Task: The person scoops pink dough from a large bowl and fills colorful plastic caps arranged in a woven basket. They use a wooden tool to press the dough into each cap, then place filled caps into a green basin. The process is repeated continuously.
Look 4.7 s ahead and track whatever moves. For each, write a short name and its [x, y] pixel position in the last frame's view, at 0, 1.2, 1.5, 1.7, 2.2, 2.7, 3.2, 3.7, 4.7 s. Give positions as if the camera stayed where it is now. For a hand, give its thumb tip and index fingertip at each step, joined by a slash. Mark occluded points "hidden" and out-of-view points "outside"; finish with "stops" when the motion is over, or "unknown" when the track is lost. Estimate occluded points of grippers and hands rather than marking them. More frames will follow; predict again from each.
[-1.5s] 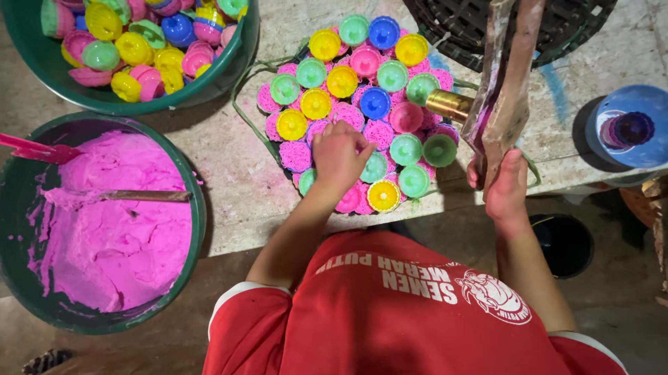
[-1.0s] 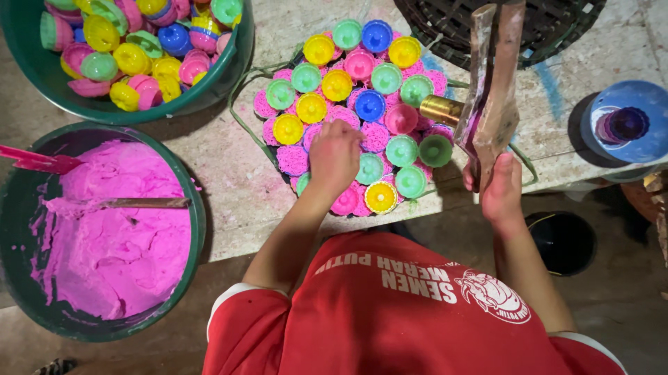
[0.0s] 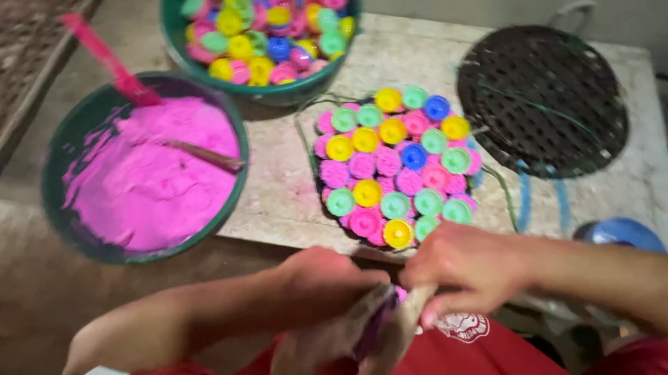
wooden press handle with brass cylinder: [350, 328] outside [87, 179] [81, 181] [59, 185] [37, 166] [53, 155] [105, 185] [49, 178]
wooden press handle with white plunger: [399, 325] outside [96, 102] [115, 116] [63, 100] [20, 91] [51, 93] [137, 130] [63, 117]
wooden spatula: [188, 150] [230, 122] [221, 122] [234, 136] [151, 139] [192, 158] [206, 155] [235, 144] [229, 125]
left hand: [379, 294]/[377, 284] [16, 175]/outside [91, 158]/[55, 129] [126, 168]/[99, 139] [101, 157]/[95, 152] [60, 138]/[24, 124] [80, 141]/[34, 121] [128, 183]/[113, 158] [87, 170]/[55, 147]
right hand: [427, 333]/[431, 296] [214, 128]/[210, 120] [155, 117]/[131, 115] [132, 153]/[97, 148] [155, 166]/[88, 141] [149, 171]/[114, 150] [168, 156]/[146, 142] [133, 170]/[104, 158] [157, 133]/[134, 125]

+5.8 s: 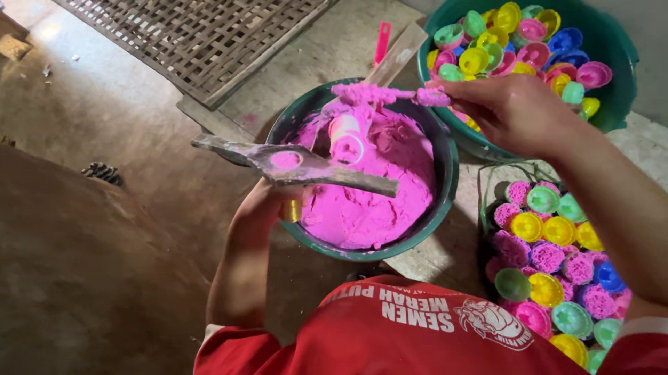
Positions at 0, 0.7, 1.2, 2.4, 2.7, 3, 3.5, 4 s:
wooden press handle with brass cylinder: [286, 165] [270, 114] [416, 219] outside outside outside outside outside
wooden press handle with white plunger: [353, 120] [265, 32] [531, 194] outside outside outside outside outside
wooden spatula: [428, 97] [382, 110] [355, 163] stops
left hand: [299, 191]/[313, 165] [304, 124]/[303, 108] [430, 249]/[444, 215] [654, 273]/outside [602, 329]/[610, 320] [594, 317]/[593, 318] [594, 309]/[600, 308] [562, 312]/[561, 310]
right hand: [459, 111]/[437, 89] [406, 150]/[398, 141] [583, 171]/[537, 107] outside outside outside outside outside

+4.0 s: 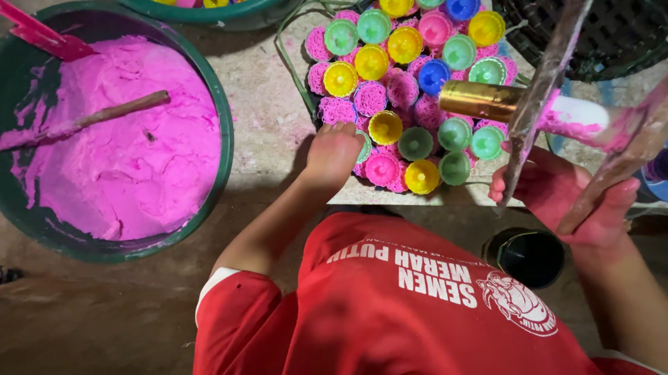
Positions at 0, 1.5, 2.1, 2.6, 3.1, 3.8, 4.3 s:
wooden press handle with brass cylinder: [522, 106] [393, 111] [394, 99] [397, 100] [415, 92] [373, 149] [348, 146]
wooden press handle with white plunger: [631, 130] [432, 111] [434, 98] [437, 97] [459, 91] [410, 119] [361, 120]
left hand: [353, 148]/[354, 145] [337, 22]/[352, 31] [340, 3]/[362, 16] outside/[365, 7] [389, 49]/[402, 49] [268, 68]/[327, 42] [261, 86]/[277, 94]
right hand: [640, 189]/[507, 153] [463, 139]/[456, 163] [463, 129]/[454, 149] [466, 122]/[456, 152] [484, 120]/[467, 137] [449, 125]/[437, 164] [387, 125]/[414, 150]

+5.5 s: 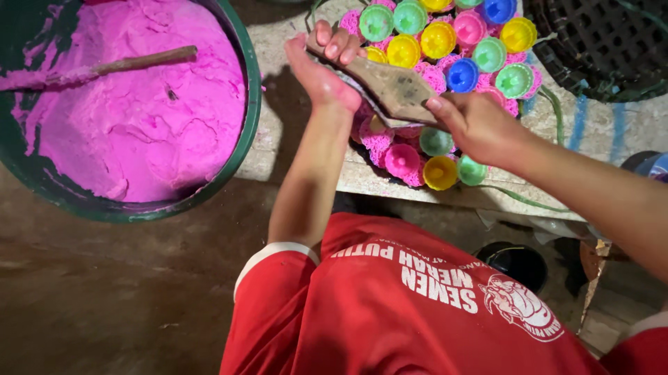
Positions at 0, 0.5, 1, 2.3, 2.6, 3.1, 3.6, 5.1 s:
wooden press handle with brass cylinder: [381, 115] [389, 103] [427, 68] [292, 310] [147, 262] [6, 177] outside outside
wooden press handle with white plunger: [399, 91] [411, 85] [460, 55] outside [262, 191] [12, 73] outside outside
wooden spatula: [96, 70] [96, 70] [96, 70] [96, 70] [96, 70] [96, 70] [51, 33] [135, 131]
left hand: [304, 32]/[322, 46] [314, 34]/[346, 35] [349, 145]/[350, 116] [297, 326]/[314, 296] [148, 288]/[214, 251] [49, 187]/[62, 178] outside outside
right hand: [432, 102]/[446, 128] [450, 95]/[460, 124] [489, 81]/[475, 113] outside/[510, 368] [290, 144]/[272, 147] outside outside [100, 153]/[68, 134]

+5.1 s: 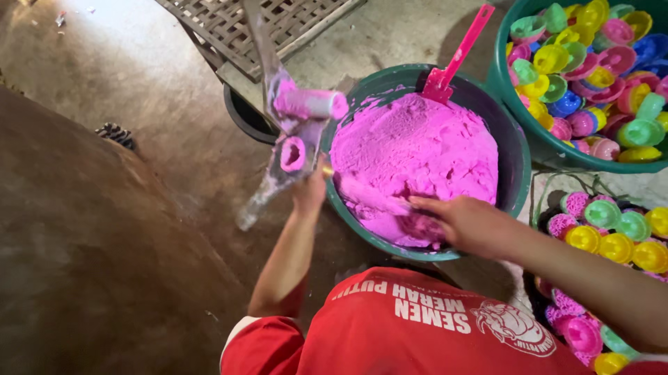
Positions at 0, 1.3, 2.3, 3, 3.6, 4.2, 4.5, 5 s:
wooden press handle with brass cylinder: [293, 157] [377, 172] [374, 171] [364, 163] [332, 120] [312, 86] [429, 195] [603, 370]
wooden press handle with white plunger: [290, 99] [443, 129] [437, 104] [424, 104] [366, 63] [335, 31] [523, 136] outside
wooden spatula: [402, 206] [483, 182] [501, 178] [489, 184] [400, 183] [400, 183] [402, 192] [404, 207]
left hand: [319, 152]/[318, 146] [403, 182]/[410, 136] [397, 161]/[399, 114] [393, 165]/[397, 119] [369, 120]/[360, 99] [339, 91]/[327, 83] [439, 225]/[456, 212] outside
right hand: [434, 228]/[413, 202] [463, 194]/[445, 170] [475, 195]/[453, 163] [446, 193]/[440, 159] [433, 199]/[422, 174] [429, 203]/[414, 182] [567, 196]/[532, 133] outside

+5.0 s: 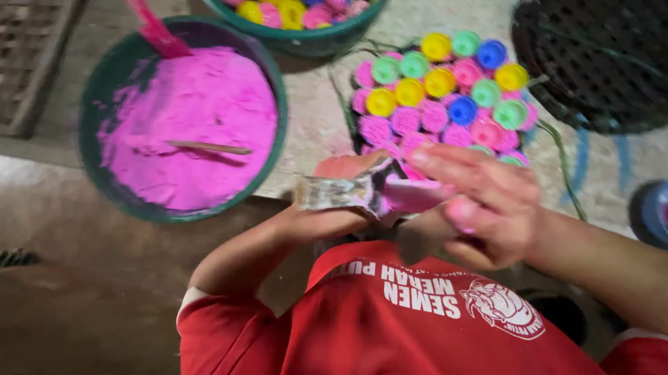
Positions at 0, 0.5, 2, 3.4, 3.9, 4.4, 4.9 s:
wooden press handle with brass cylinder: [365, 193] [491, 163] [447, 153] [494, 139] [494, 157] [483, 151] [481, 153]
wooden press handle with white plunger: [433, 214] [558, 137] [490, 145] [537, 133] [533, 140] [505, 138] [502, 138]
left hand: [401, 205]/[395, 183] [507, 179]/[532, 96] [395, 93]/[413, 92] [422, 183]/[431, 152] [433, 70]/[471, 72] [431, 85]/[439, 97] [431, 84]/[440, 97]
right hand: [438, 217]/[445, 181] [627, 179]/[530, 196] [517, 162]/[514, 193] [563, 157]/[532, 191] [555, 157]/[545, 203] [534, 149]/[536, 171] [533, 148]/[536, 173]

